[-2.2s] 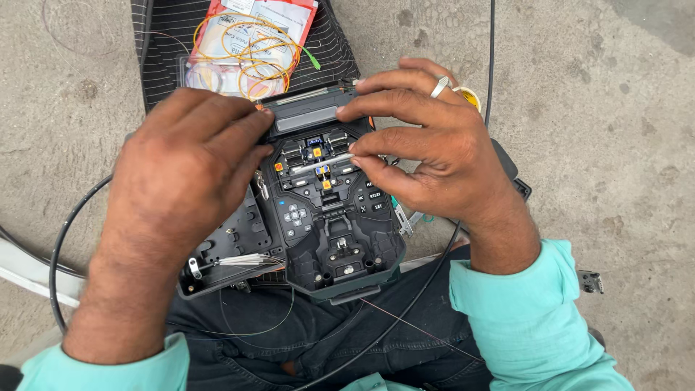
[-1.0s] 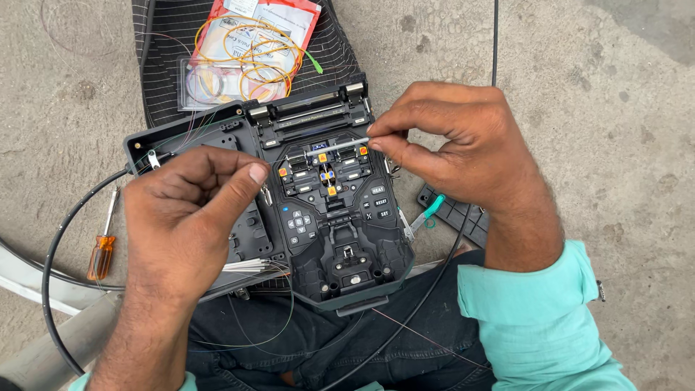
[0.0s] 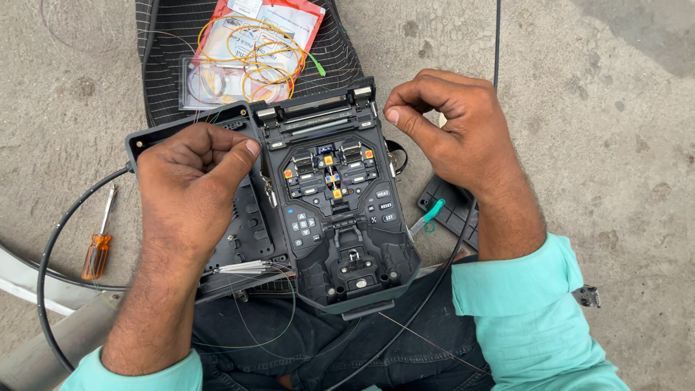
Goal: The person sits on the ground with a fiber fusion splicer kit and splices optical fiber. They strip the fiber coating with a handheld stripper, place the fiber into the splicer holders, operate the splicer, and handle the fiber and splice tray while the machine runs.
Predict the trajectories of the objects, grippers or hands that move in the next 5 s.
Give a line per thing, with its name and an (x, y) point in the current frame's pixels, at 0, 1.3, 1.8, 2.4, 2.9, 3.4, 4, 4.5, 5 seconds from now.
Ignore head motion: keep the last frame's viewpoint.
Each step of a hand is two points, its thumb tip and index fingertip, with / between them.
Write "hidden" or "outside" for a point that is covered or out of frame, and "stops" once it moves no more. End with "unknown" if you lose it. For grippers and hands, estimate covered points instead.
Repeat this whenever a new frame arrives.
thin pink optical fiber: (430, 342) (430, 342) (430, 342) (430, 342) (385, 351) (400, 346) (386, 356) outside outside
left hand: (251, 146)/(252, 149) (84, 346)/(84, 263) (25, 209)/(24, 196) (243, 359)/(213, 346) outside outside/(207, 374) (221, 311)/(224, 290) (205, 334)/(199, 323) (205, 331)/(199, 316)
right hand: (388, 112)/(393, 108) (457, 90)/(466, 79) (462, 90)/(467, 80) (477, 276)/(493, 231) (373, 369)/(365, 342) (393, 349)/(386, 346) (390, 359)/(382, 356) outside (280, 342)/(268, 342)

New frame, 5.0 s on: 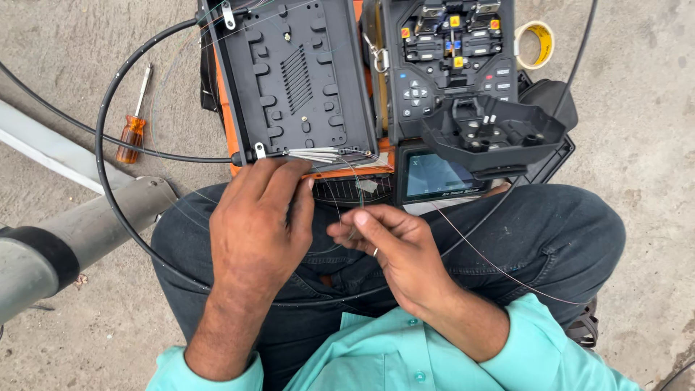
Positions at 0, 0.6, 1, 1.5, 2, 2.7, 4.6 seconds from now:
thin pink optical fiber: (472, 248) (472, 248) (472, 248) (472, 248) (472, 248) (478, 260) outside
left hand: (309, 182)/(305, 166) (296, 201)/(293, 181) (293, 178)/(316, 158) (312, 174)/(331, 166) (334, 166)/(333, 150) (363, 189)/(374, 176) unknown
right hand: (363, 216)/(345, 217) (349, 252)/(333, 250) (351, 252)/(335, 250) (350, 254)/(337, 252) (345, 259)/(333, 256) (344, 264)/(331, 259) (437, 270)/(454, 236)

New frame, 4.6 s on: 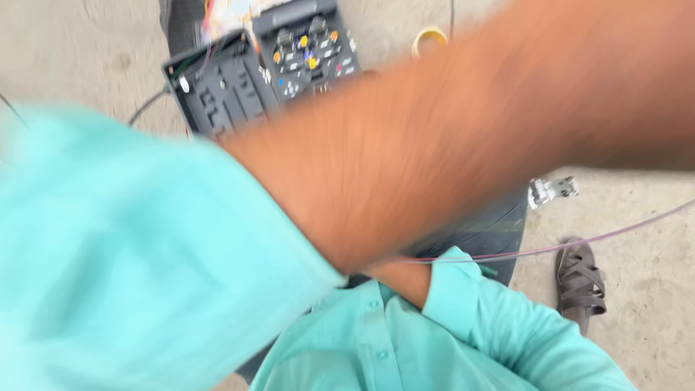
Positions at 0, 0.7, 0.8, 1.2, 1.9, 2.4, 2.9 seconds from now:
thin pink optical fiber: (543, 250) (439, 192) (463, 190) (455, 178) (460, 178) (465, 181) (465, 183)
right hand: (345, 210)/(352, 180) (512, 215)/(500, 219) (557, 208)/(532, 222) (631, 194)/(596, 204) (609, 176)/(588, 187) (620, 186)/(595, 194) (621, 185)/(593, 193)

